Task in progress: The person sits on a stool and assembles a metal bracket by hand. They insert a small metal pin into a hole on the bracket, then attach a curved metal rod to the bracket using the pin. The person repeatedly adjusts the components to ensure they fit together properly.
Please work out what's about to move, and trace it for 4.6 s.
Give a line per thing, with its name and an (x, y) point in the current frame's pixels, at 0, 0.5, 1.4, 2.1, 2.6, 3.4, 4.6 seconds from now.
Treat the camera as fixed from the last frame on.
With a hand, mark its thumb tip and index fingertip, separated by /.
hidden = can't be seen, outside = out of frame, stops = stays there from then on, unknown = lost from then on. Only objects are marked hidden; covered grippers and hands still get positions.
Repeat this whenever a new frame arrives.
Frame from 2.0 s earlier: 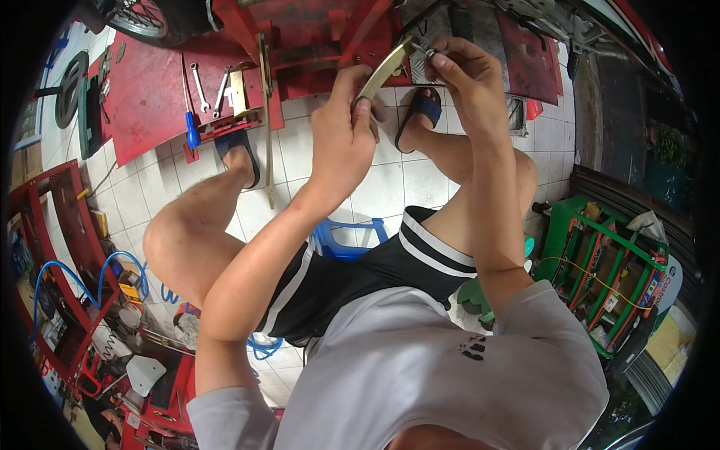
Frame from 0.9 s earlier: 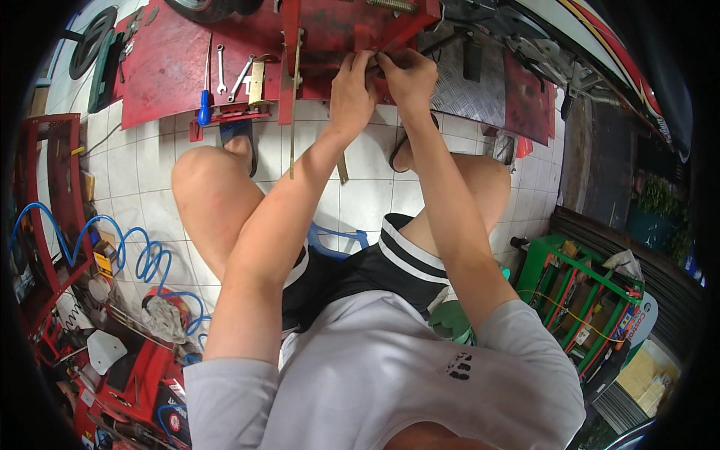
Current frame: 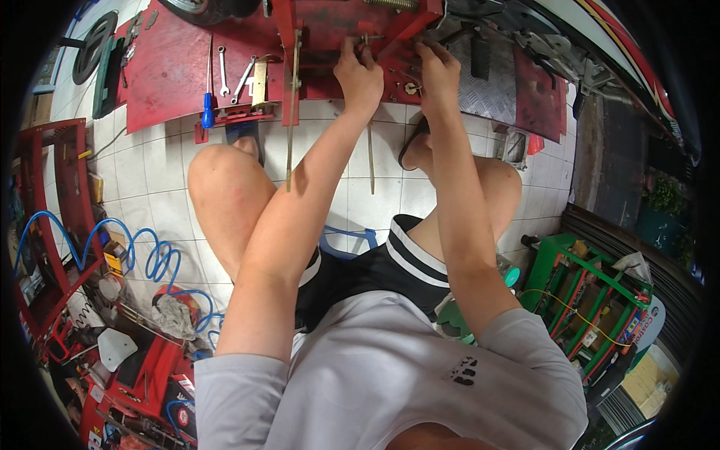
long curved brass-colored metal arm: (370, 133) (372, 134) (364, 113) (370, 107) (371, 94) (372, 74) (370, 75)
left hand: (365, 49)/(362, 43) (379, 48)/(375, 38) (372, 50)/(372, 43) (382, 56)/(374, 47) (387, 60)/(378, 45) (381, 60)/(362, 43) (367, 45)/(369, 44)
right hand: (419, 46)/(412, 39) (416, 48)/(406, 42) (381, 90)/(385, 91) (375, 76)/(383, 79) (427, 31)/(423, 29) (393, 40)/(388, 35) (410, 20)/(393, 47)

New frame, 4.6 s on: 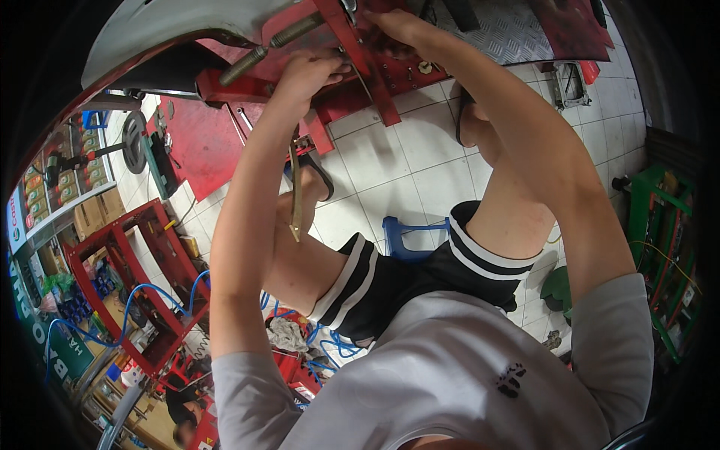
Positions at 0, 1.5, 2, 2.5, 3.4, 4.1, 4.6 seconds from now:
long curved brass-colored metal arm: (362, 83) (360, 77) (364, 83) (374, 102) (386, 116) stops
left hand: (340, 59)/(346, 54) (339, 50)/(341, 52) (366, 56)/(357, 55) (359, 54)/(347, 45) (355, 58)/(346, 50) (354, 56)/(345, 53) (361, 67)/(360, 68)
right hand: (365, 10)/(368, 45) (366, 38)/(369, 31) (371, 36)/(368, 32) (370, 39)/(361, 34) (366, 39)/(359, 35) (363, 39)/(358, 40) (366, 42)/(355, 34)

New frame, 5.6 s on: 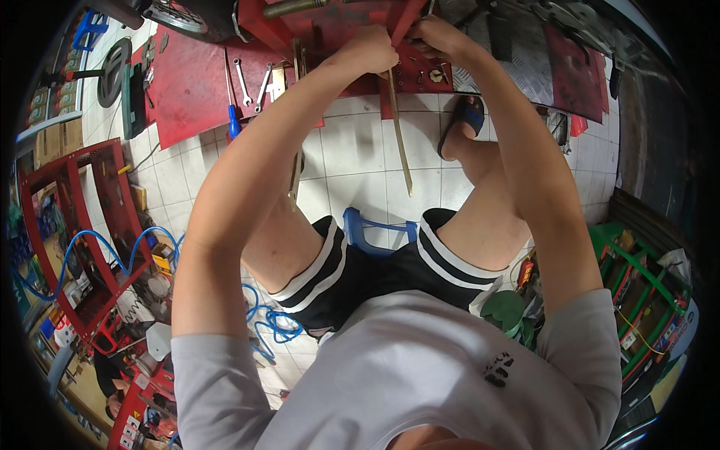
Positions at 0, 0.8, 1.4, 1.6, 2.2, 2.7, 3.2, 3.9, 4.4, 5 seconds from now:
long curved brass-colored metal arm: (395, 112) (391, 104) (410, 107) (404, 108) (406, 105) (424, 97) (429, 96) (406, 96) (412, 101) (404, 112)
left hand: (389, 56)/(380, 52) (387, 46)/(389, 48) (387, 32)/(384, 33) (375, 26)/(376, 26) (380, 30)/(379, 34) (395, 27)/(389, 34) (394, 33)/(382, 32) (391, 43)/(382, 63) (422, 110)/(436, 119) (407, 144)/(421, 149)
right hand: (404, 32)/(402, 38) (388, 79)/(386, 82) (393, 75)/(404, 56) (387, 70)/(416, 35) (406, 34)/(406, 27) (410, 29)/(408, 22) (412, 34)/(408, 20) (405, 36)/(399, 32) (414, 27)/(406, 22) (443, 75)/(445, 78)

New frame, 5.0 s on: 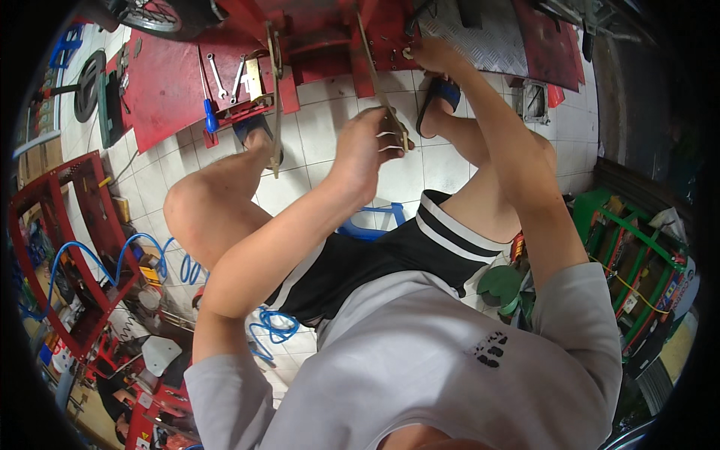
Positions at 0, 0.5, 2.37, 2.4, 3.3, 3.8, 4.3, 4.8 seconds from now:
brass-colored metal bracket with holes: (253, 81) (253, 81) (253, 81) (253, 81) (253, 81) (253, 81) (256, 77) (244, 93)
left hand: (382, 111)/(397, 116) (391, 119)/(404, 125) (392, 121)/(406, 125) (392, 122)/(407, 126) (391, 119)/(405, 121) (350, 178)/(345, 177) (252, 87)/(261, 89) (239, 104)/(245, 102)
right hand: (411, 51)/(414, 55) (401, 63)/(404, 61) (401, 61)/(410, 58) (404, 61)/(413, 59) (370, 61)/(351, 82) (396, 91)/(383, 107) (389, 98)/(376, 114) (377, 100)/(365, 112)

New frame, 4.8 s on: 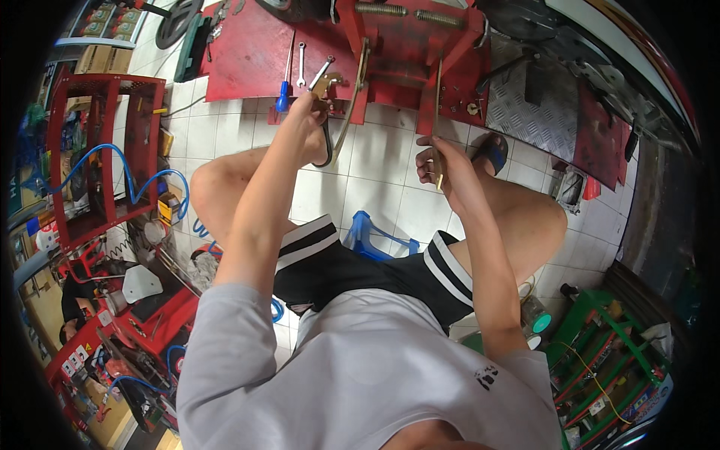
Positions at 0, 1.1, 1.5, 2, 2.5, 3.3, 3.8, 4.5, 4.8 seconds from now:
long curved brass-colored metal arm: (436, 118) (446, 102) (443, 114) (446, 107) (444, 115) (450, 115) stops
brass-colored metal bracket with holes: (324, 88) (361, 224) (401, 219) (425, 160) (431, 167) (426, 160) (426, 159) (371, 167) (374, 168)
left hand: (315, 95)/(320, 95) (342, 199)/(353, 187) (393, 208)/(404, 187) (421, 152)/(431, 132) (426, 164)/(430, 146) (426, 158)/(417, 147) (425, 152)/(412, 151) (440, 167)/(431, 157) (446, 171)/(431, 166)
right hand: (434, 138)/(421, 145) (447, 123)/(427, 112) (446, 130)/(425, 115) (445, 138)/(431, 116) (432, 143)/(416, 125) (426, 143)/(414, 128) (426, 142)/(416, 127) (403, 152)/(410, 155) (451, 133)/(450, 132)

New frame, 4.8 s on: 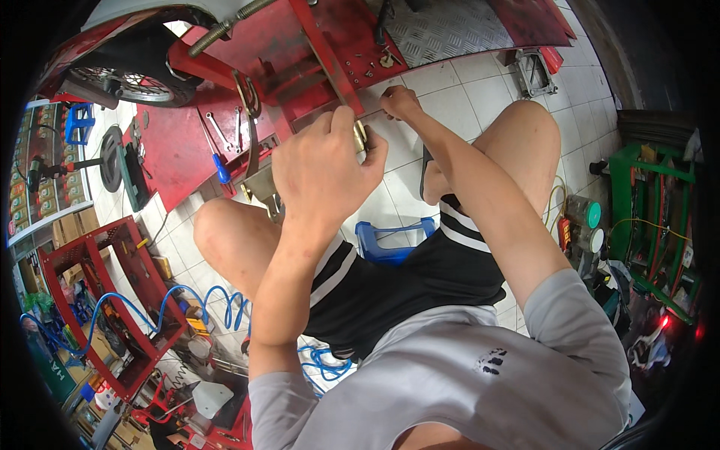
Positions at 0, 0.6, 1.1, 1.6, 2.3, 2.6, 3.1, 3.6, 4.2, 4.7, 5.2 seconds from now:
long curved brass-colored metal arm: (328, 79) (328, 82) (332, 84) (336, 90) (341, 91) (340, 95) (340, 99) (344, 104) (346, 112) (344, 117) (342, 107)
brass-colored metal bracket with holes: (268, 182) (265, 188) (264, 188) (262, 177) (321, 141) (321, 141) (327, 143) (335, 146) (350, 153) (356, 157) (335, 165)
short silver metal pin: hidden hidden hidden (369, 112) (355, 122) (350, 128) (355, 131) (360, 136) hidden hidden hidden
left hand: (368, 131)/(347, 137) (370, 143)/(349, 147) (368, 146)/(348, 146) (365, 133)/(347, 127) (355, 142)/(334, 126) (355, 143)/(331, 124) (363, 148)/(336, 128) (365, 152)/(342, 134) (353, 164)/(345, 150) (351, 163)/(351, 146) (338, 150)/(333, 117)
right hand: (383, 99)/(383, 99) (369, 68)/(366, 68) (358, 76)/(358, 70) (373, 112)/(367, 102) (359, 124)/(361, 119) (356, 128)/(360, 122) (361, 128)/(368, 125) (367, 138)/(367, 133) (363, 140)/(365, 140) (361, 161)/(371, 150) (353, 152)/(363, 150)

